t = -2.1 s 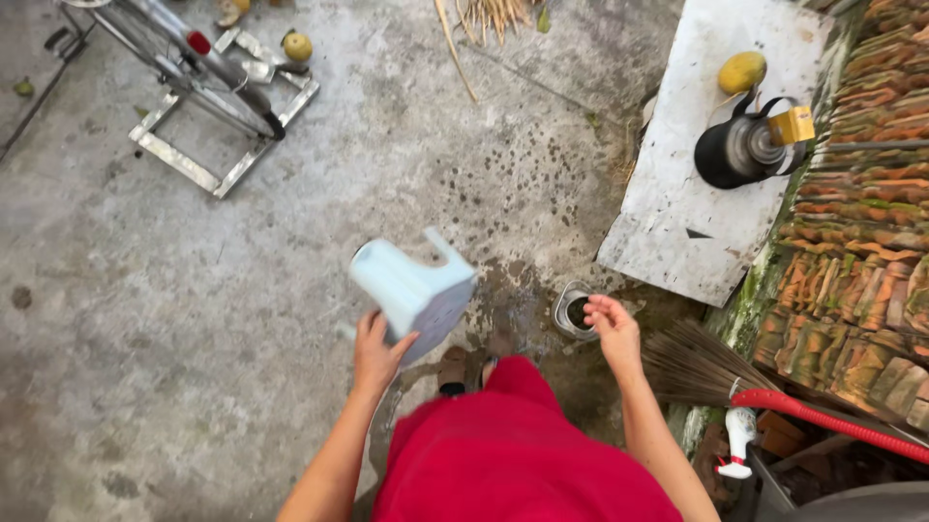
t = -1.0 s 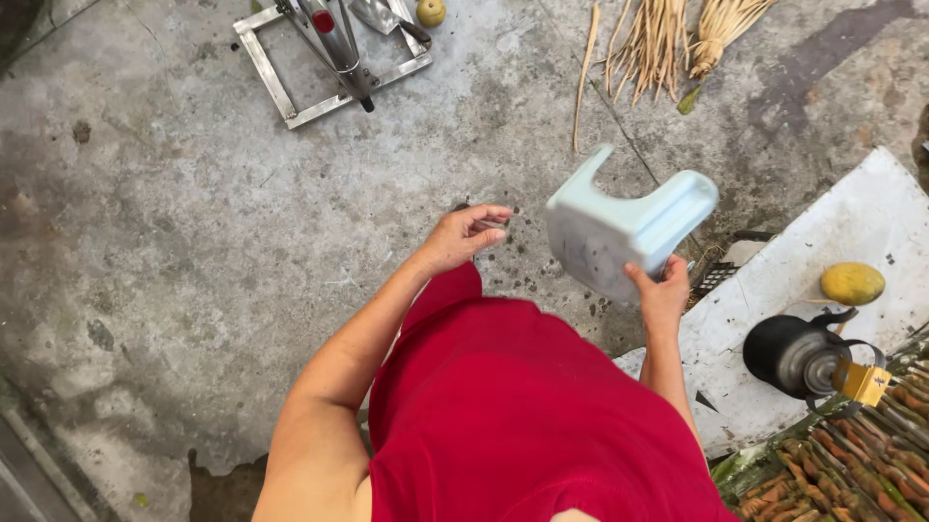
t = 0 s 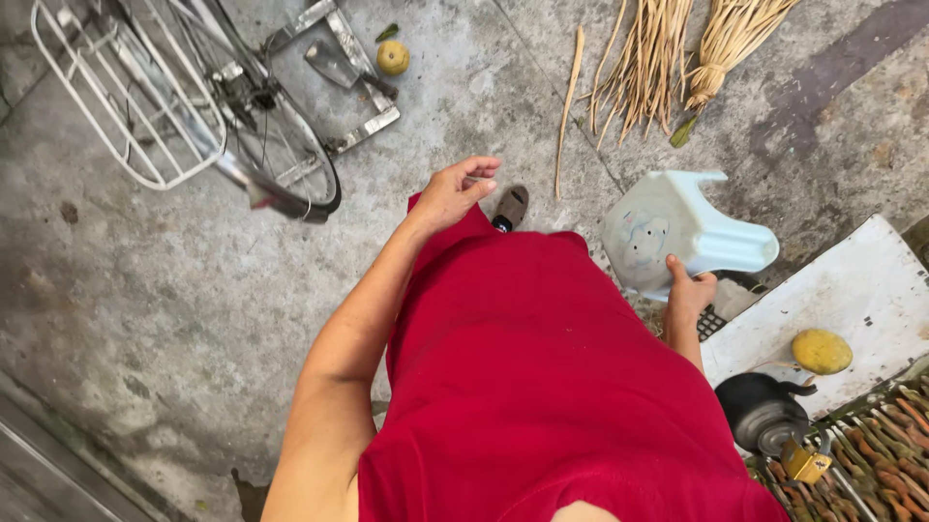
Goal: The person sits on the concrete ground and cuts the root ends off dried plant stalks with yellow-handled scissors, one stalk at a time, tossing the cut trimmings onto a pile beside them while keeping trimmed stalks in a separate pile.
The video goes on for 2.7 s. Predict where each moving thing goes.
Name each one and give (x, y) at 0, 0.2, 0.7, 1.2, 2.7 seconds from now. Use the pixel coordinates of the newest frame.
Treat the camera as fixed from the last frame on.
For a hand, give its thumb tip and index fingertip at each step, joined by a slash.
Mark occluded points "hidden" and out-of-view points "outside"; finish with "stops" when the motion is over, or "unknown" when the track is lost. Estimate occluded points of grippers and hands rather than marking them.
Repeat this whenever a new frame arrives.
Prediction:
light blue plastic stool: (679, 235) (707, 163) (712, 37) (699, 47) outside
left hand: (492, 187)/(496, 167) (487, 136)/(492, 119) outside outside outside
right hand: (669, 245)/(693, 252) (687, 190)/(712, 197) (685, 77)/(723, 92) (663, 81)/(703, 125) outside

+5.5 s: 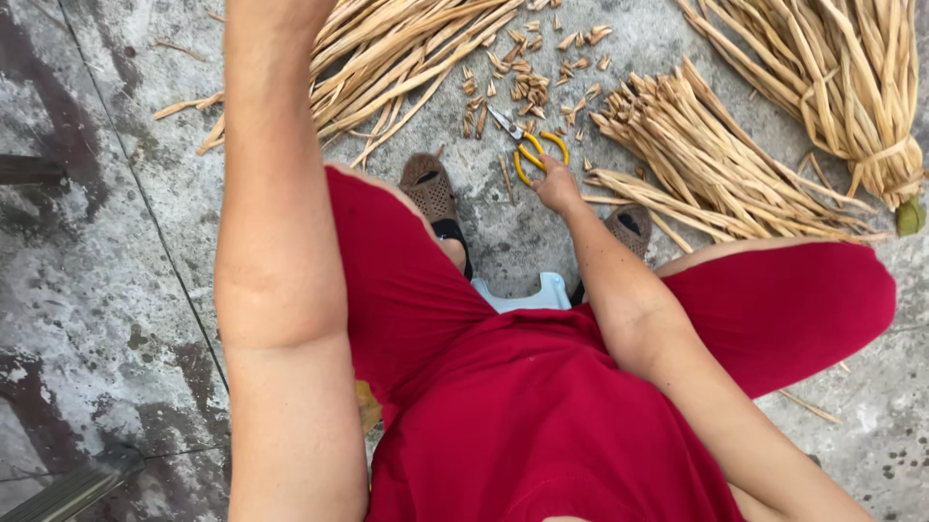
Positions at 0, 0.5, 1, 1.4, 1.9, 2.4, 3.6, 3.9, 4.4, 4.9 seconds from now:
yellow-handled scissors: (528, 145) (518, 135) (517, 108) (677, 56) (681, 26) (605, 66) (637, 102) (651, 98) (675, 100) (653, 109)
small bunch of dried stalks: hidden hidden hidden hidden (414, 102) (330, 24) (536, 53) (540, 43) (523, 45) (540, 60)
right hand: (518, 173)/(530, 133) (525, 168)/(538, 141) (497, 150)/(503, 132) (685, 155)/(717, 76) (651, 94)/(675, 59) (570, 52)/(569, 52) (554, 89)/(576, 70) (573, 84)/(591, 53) (587, 100)/(657, 4) (563, 100)/(636, 16)

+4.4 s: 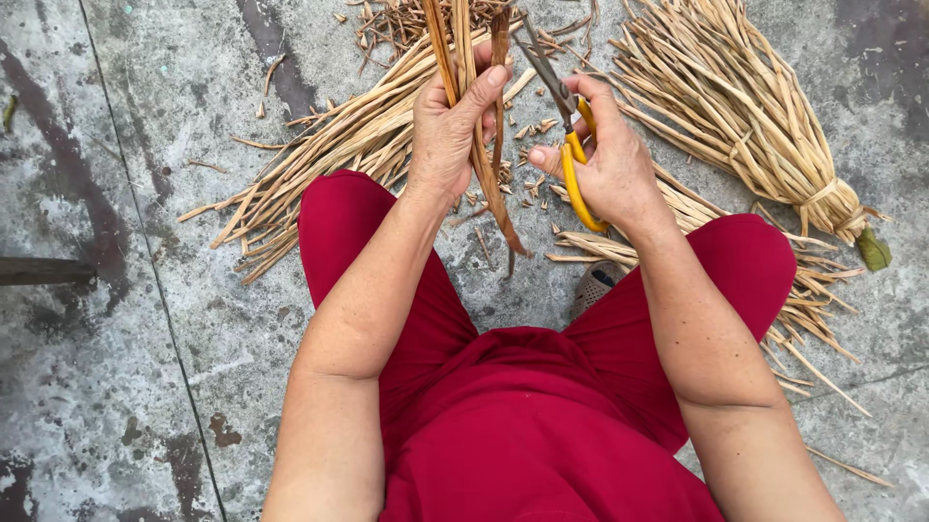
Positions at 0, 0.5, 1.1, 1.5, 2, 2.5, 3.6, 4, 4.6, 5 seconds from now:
yellow-handled scissors: (569, 130) (549, 139) (548, 142) (579, 121) (645, 92) (651, 101) (560, 143) (549, 148) (565, 137) (613, 120)
small bunch of dried stalks: (472, 123) (489, 134) (488, 139) (494, 139) (529, 160) (493, 150) (490, 146) (487, 142) (492, 149) (510, 158)
left hand: (498, 74)/(496, 52) (512, 91)/(507, 81) (513, 99)/(507, 94) (519, 105)/(519, 99) (563, 162)/(569, 166) (534, 119)/(523, 116) (508, 101)/(511, 84) (507, 103)/(509, 93) (514, 107)/(516, 103) (535, 124)/(541, 111)
right hand: (530, 159)/(571, 86) (509, 160)/(556, 96) (501, 166)/(555, 134) (537, 129)/(561, 117) (587, 100)/(620, 62) (585, 117)/(623, 78) (510, 171)/(559, 96) (499, 176)/(549, 107) (521, 151)/(551, 123) (561, 123)/(593, 90)

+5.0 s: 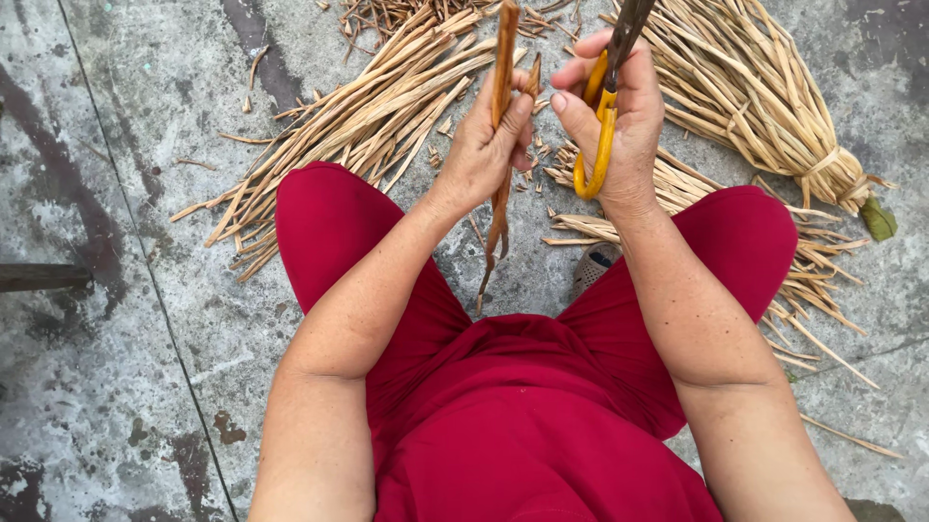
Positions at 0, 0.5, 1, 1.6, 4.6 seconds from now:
yellow-handled scissors: (607, 90) (630, 74) (554, 119) (538, 129) hidden
left hand: (526, 100)/(532, 86) (537, 121)/(523, 70) (503, 82)/(500, 70) (502, 80)/(497, 77) (328, 52)/(337, 21)
right hand: (552, 96)/(584, 59) (576, 90)/(602, 47) (503, 143)/(545, 71) (489, 149)/(532, 101) (810, 200)/(835, 187)

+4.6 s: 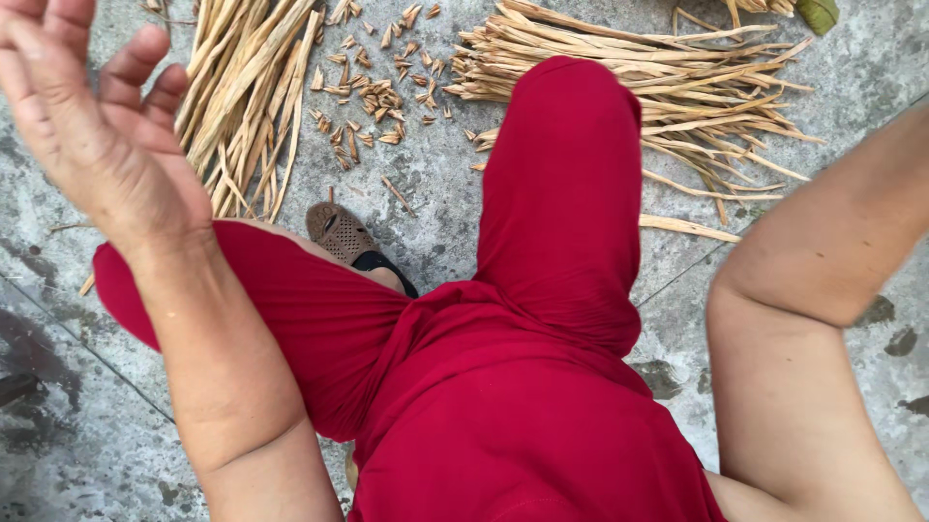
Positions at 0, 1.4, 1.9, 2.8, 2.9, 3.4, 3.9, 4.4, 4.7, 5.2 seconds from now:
yellow-handled scissors: hidden (786, 46) outside outside (427, 3) outside outside outside outside (426, 43)
handful of dried stalks: hidden hidden (266, 88) outside outside outside outside (301, 18) (332, 29) (303, 36)
left hand: (44, 62)/(48, 7) (292, 122)/(268, 109) (270, 99)/(274, 93) (411, 41)/outside outside outside outside outside (366, 4)/outside (320, 2)/outside
right hand: (744, 19)/outside outside (439, 37)/outside outside (378, 27)/outside (387, 30)/outside (389, 31)/outside outside (390, 34)/outside (382, 93)/outside

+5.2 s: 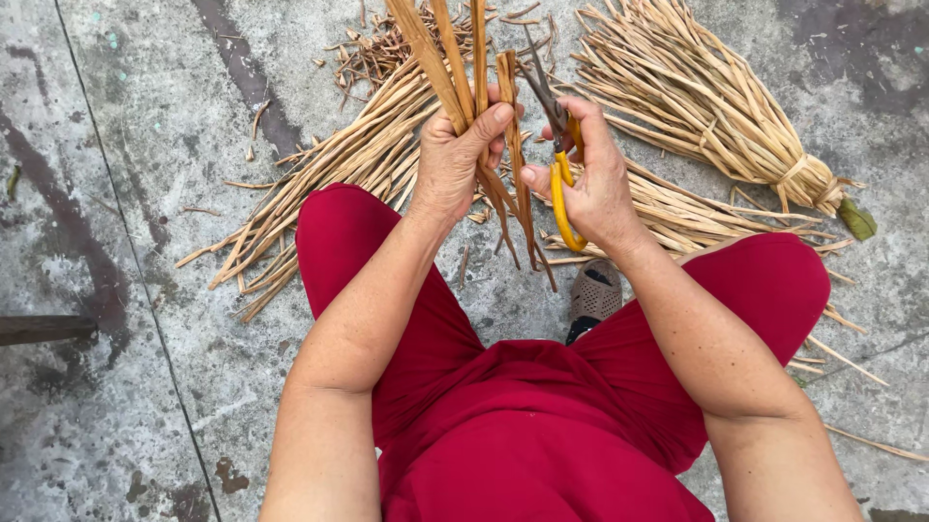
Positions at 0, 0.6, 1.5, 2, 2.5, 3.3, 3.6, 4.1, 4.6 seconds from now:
yellow-handled scissors: (562, 152) (549, 154) (544, 163) (549, 163) (562, 158) (550, 166) (552, 162) (586, 124) (633, 106)
handful of dried stalks: (479, 128) (485, 132) (470, 132) (471, 134) (477, 142) (482, 140) (479, 135) (501, 122) (558, 161)
left hand: (502, 111)/(499, 96) (513, 115)/(510, 104) (490, 112)/(493, 93) (486, 110)/(490, 97) (508, 118)/(493, 105) (510, 119)/(506, 113) (506, 114)/(503, 111) (530, 132)/(527, 132) (569, 186)/(574, 172)
right hand: (520, 175)/(557, 105) (502, 174)/(548, 120) (503, 180)/(549, 116) (509, 179)/(547, 125) (520, 173)/(548, 120) (504, 180)/(543, 132) (510, 173)/(537, 142) (544, 132)/(571, 96) (586, 104)/(618, 66)

